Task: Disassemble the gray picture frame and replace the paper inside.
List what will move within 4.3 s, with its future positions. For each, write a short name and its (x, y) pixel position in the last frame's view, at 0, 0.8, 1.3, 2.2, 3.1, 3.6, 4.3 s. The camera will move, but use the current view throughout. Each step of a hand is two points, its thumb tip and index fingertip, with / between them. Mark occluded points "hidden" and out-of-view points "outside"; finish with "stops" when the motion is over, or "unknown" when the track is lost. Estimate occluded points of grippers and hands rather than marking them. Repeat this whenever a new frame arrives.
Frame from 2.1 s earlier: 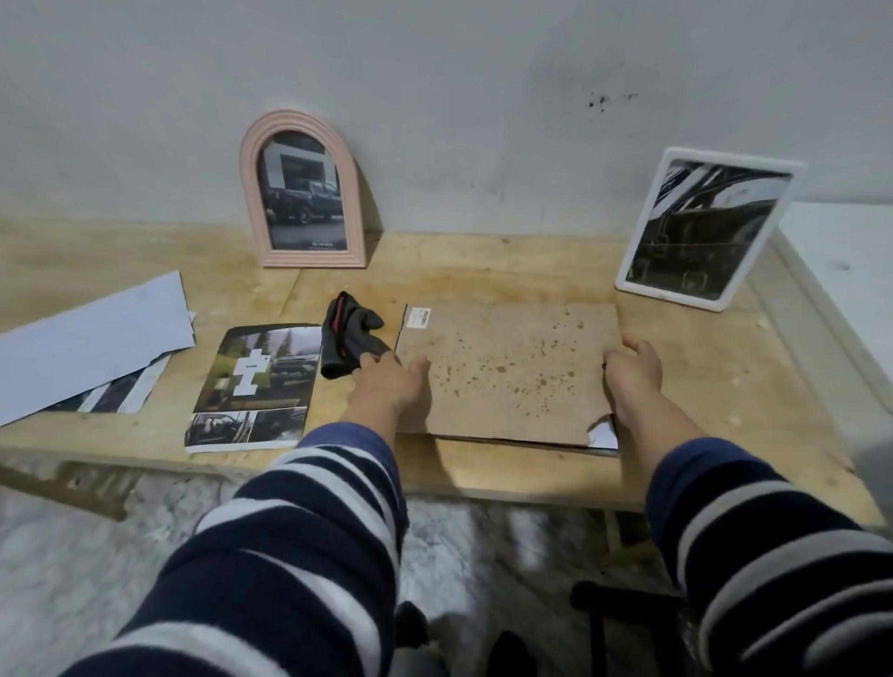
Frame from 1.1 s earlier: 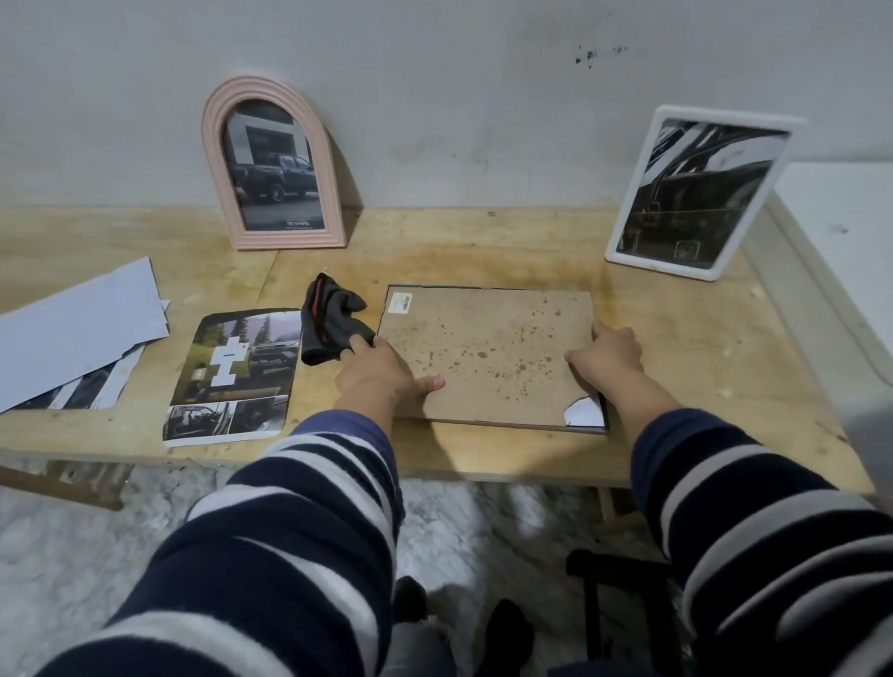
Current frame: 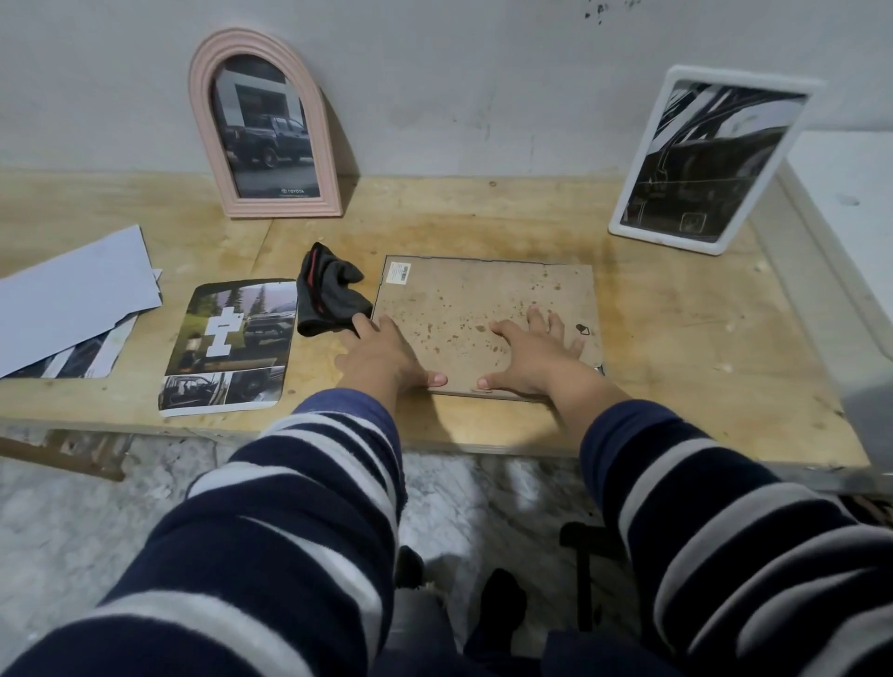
gray picture frame: (487, 328) (487, 328) (487, 328) (487, 328) (487, 328) (486, 323) (495, 301)
brown speckled backing board: (487, 327) (483, 328) (479, 327) (481, 325) (486, 330) (485, 325) (494, 297)
left hand: (445, 378)/(384, 320) (469, 372)/(448, 300) (528, 356)/(537, 307) (527, 370)/(523, 278) (502, 335)/(479, 263) (464, 305)/(434, 279) (367, 259)/(372, 304)
right hand: (478, 382)/(492, 320) (566, 362)/(570, 313) (607, 370)/(596, 324) (604, 322)/(598, 281) (528, 335)/(543, 267) (560, 315)/(598, 280) (642, 283)/(607, 301)

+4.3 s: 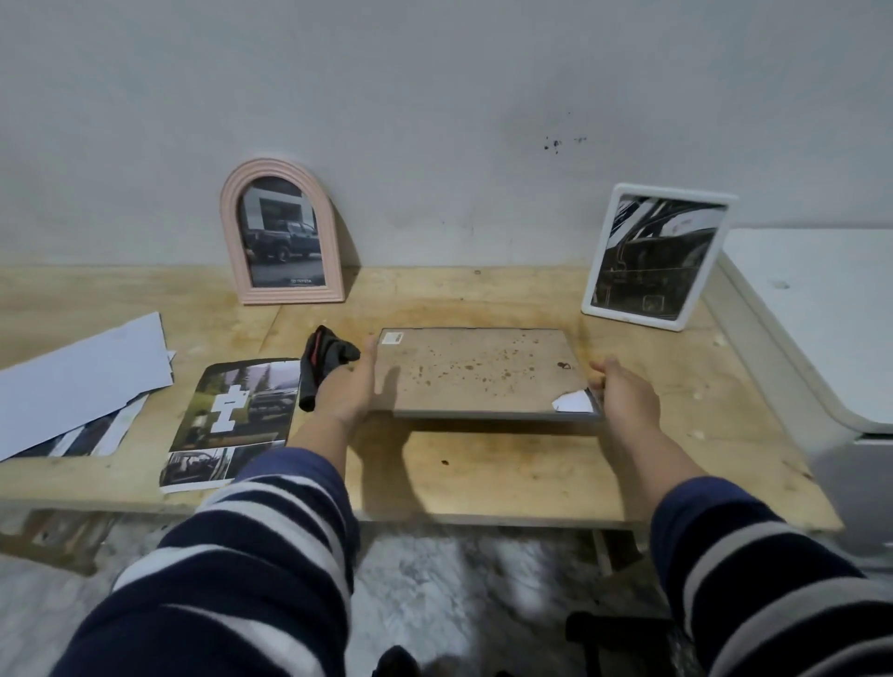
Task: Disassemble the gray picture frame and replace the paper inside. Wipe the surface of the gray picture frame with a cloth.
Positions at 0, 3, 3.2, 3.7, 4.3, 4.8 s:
gray picture frame: (481, 374) (476, 344) stops
dark gray cloth: (324, 363) (368, 304) (402, 315) (410, 345) (433, 362) (435, 342)
left hand: (368, 339)/(370, 378) (411, 392)/(370, 361) (416, 390)/(377, 357) (411, 387)/(377, 359) (418, 388)/(383, 353) (422, 388)/(380, 353)
right hand: (611, 356)/(583, 372) (376, 289)/(369, 263) (406, 299)/(401, 286) (410, 348)/(397, 325) (433, 343)/(424, 333) (441, 327)/(439, 326)

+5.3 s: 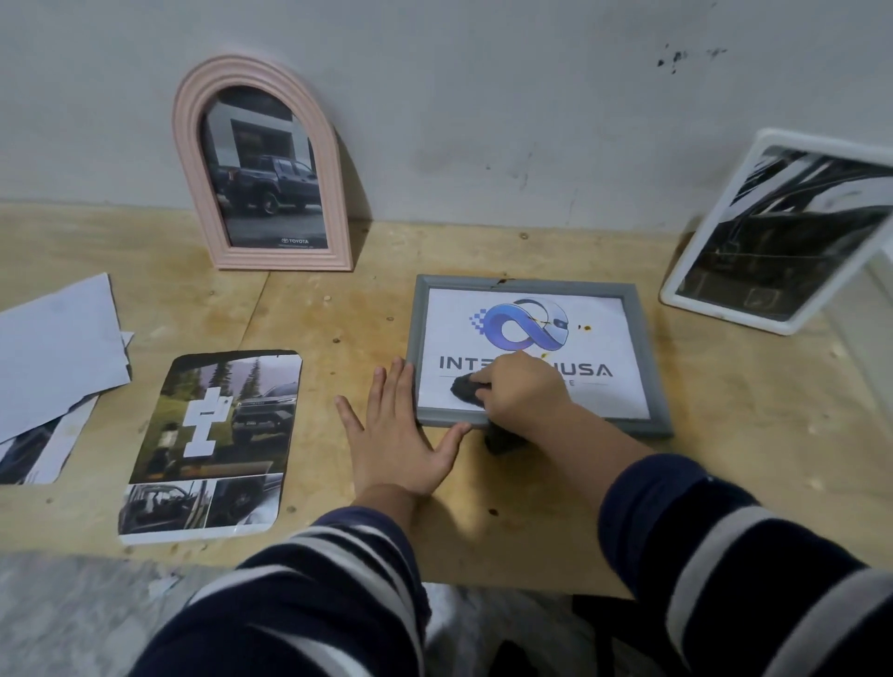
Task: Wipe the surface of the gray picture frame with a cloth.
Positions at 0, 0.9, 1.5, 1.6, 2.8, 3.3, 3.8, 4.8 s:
dark gray cloth: (488, 409) (521, 378) (585, 374) (580, 355) (598, 345) (597, 377) (645, 426) (655, 411)
left hand: (466, 414)/(406, 359) (466, 414)/(406, 356) (518, 451)/(488, 368) (549, 453)/(516, 373) (559, 428)/(509, 362) (555, 426)/(505, 359) (556, 427)/(507, 363) (556, 430)/(498, 365)
right hand: (483, 386)/(472, 376) (520, 345)/(506, 346) (574, 330)/(556, 334) (574, 311)/(555, 315) (590, 300)/(571, 304) (602, 339)/(577, 339) (615, 384)/(596, 386) (653, 369)/(635, 375)

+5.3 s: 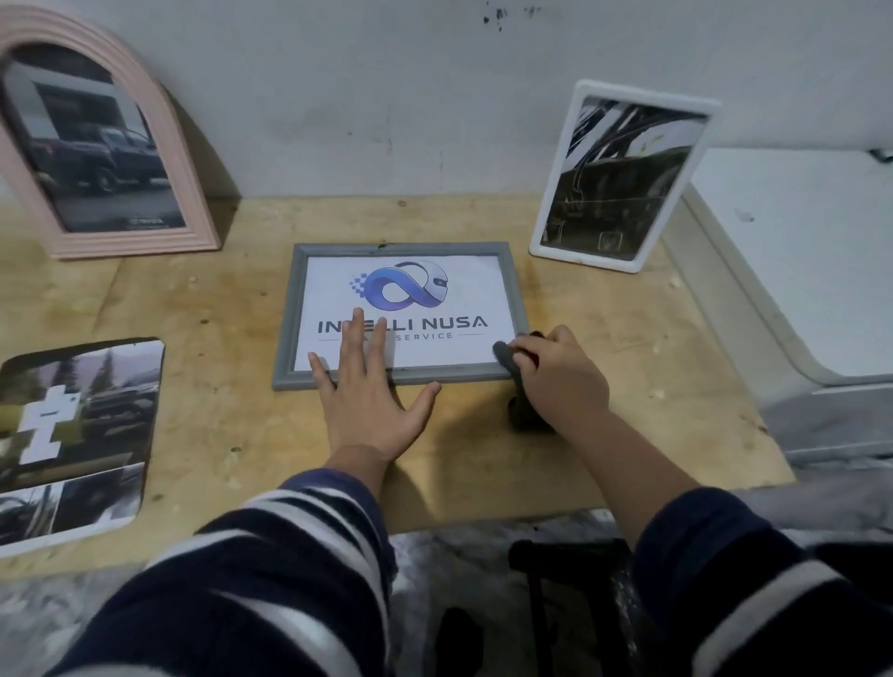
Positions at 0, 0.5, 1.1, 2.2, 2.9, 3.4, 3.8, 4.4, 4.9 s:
dark gray cloth: (522, 388) (513, 394) (427, 401) (476, 400) (436, 389) (363, 390) (421, 330) (502, 264) (496, 275)
left hand: (433, 378)/(377, 319) (318, 402)/(268, 353) (303, 405)/(269, 351) (324, 379)/(271, 353) (320, 380)/(271, 358) (317, 388)/(273, 362) (314, 382)/(274, 364) (296, 282)/(283, 265) (273, 297)/(255, 269)
right hand: (522, 347)/(514, 339) (514, 369)/(510, 370) (400, 361)/(396, 366) (436, 343)/(430, 352) (375, 355)/(380, 359) (306, 353)/(312, 362) (380, 281)/(386, 291) (482, 212)/(479, 221) (464, 233)/(456, 234)

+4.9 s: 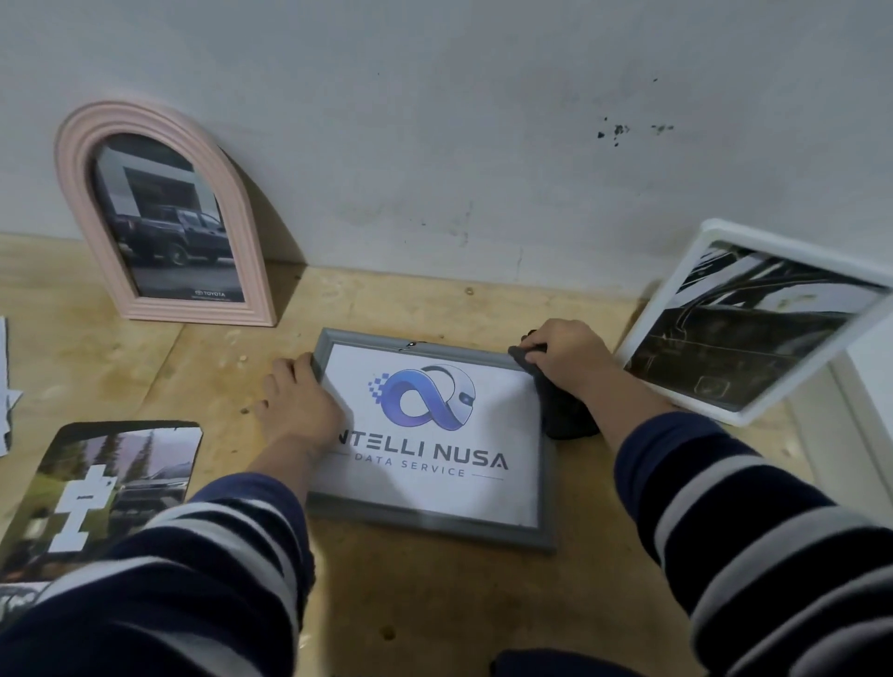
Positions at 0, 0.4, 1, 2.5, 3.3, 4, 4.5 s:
dark gray cloth: (562, 402) (542, 401) (493, 386) (388, 349) (508, 411) (441, 372) (389, 402)
right hand: (533, 349)/(524, 344) (507, 351)/(503, 353) (444, 341)/(442, 339) (362, 290)/(358, 296) (478, 355)/(469, 358) (401, 345)/(389, 351) (372, 345)/(364, 350)

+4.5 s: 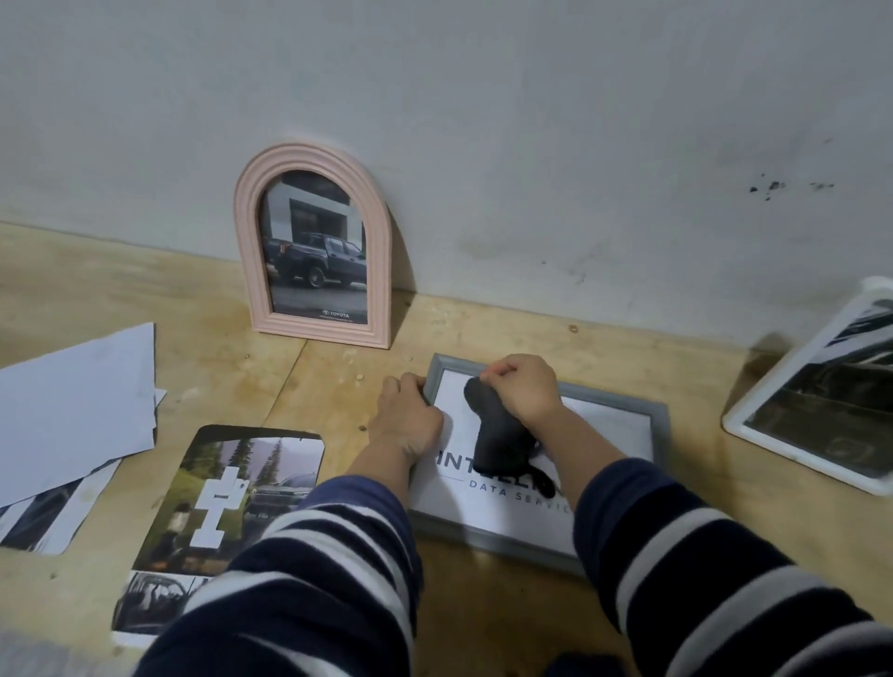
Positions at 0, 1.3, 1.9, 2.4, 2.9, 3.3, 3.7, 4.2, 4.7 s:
gray picture frame: (537, 465) (325, 392) outside outside (177, 353) (422, 313) (538, 287) (546, 295) (537, 292)
dark gray cloth: (502, 433) (463, 444) (262, 428) (221, 412) (219, 405) stops
left hand: (429, 408)/(425, 382) (79, 442)/(123, 465) outside outside outside (248, 289)/(248, 286) (420, 246)/(412, 237) (467, 252)/(428, 243) (532, 303)/(502, 265)
right hand: (488, 375)/(481, 379) (470, 378)/(477, 345) (246, 350)/(251, 366) (190, 373)/(189, 366) (296, 289)/(291, 293) (562, 314)/(560, 295) (702, 299)/(684, 281) (686, 310)/(701, 291) (707, 364)/(713, 347)

